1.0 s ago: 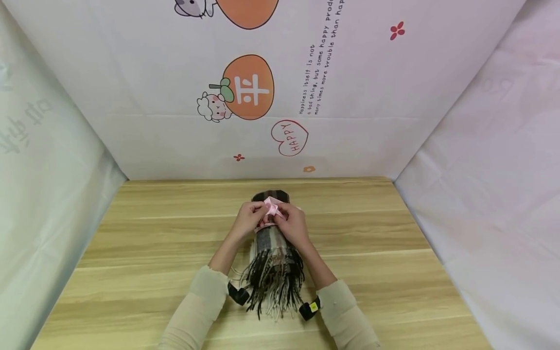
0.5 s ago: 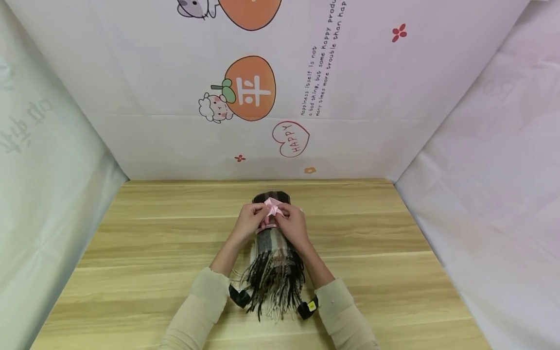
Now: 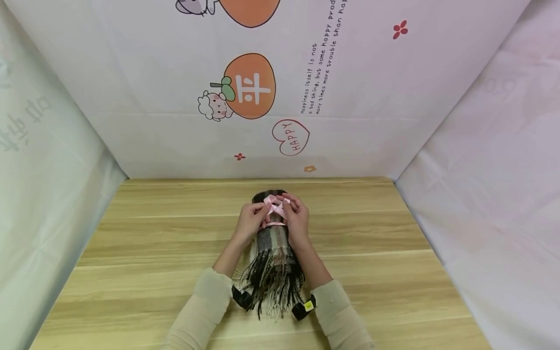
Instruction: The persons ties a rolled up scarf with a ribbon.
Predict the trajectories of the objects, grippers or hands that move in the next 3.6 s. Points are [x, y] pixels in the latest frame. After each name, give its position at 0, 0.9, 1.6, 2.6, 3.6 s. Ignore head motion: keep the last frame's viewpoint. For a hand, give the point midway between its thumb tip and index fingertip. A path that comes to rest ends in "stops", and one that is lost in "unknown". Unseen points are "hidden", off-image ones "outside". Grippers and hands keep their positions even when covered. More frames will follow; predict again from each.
left hand: [276, 211] [273, 205] [270, 205] [272, 211] [252, 215]
right hand: [289, 197] [292, 198] [296, 197] [304, 201] [317, 205]

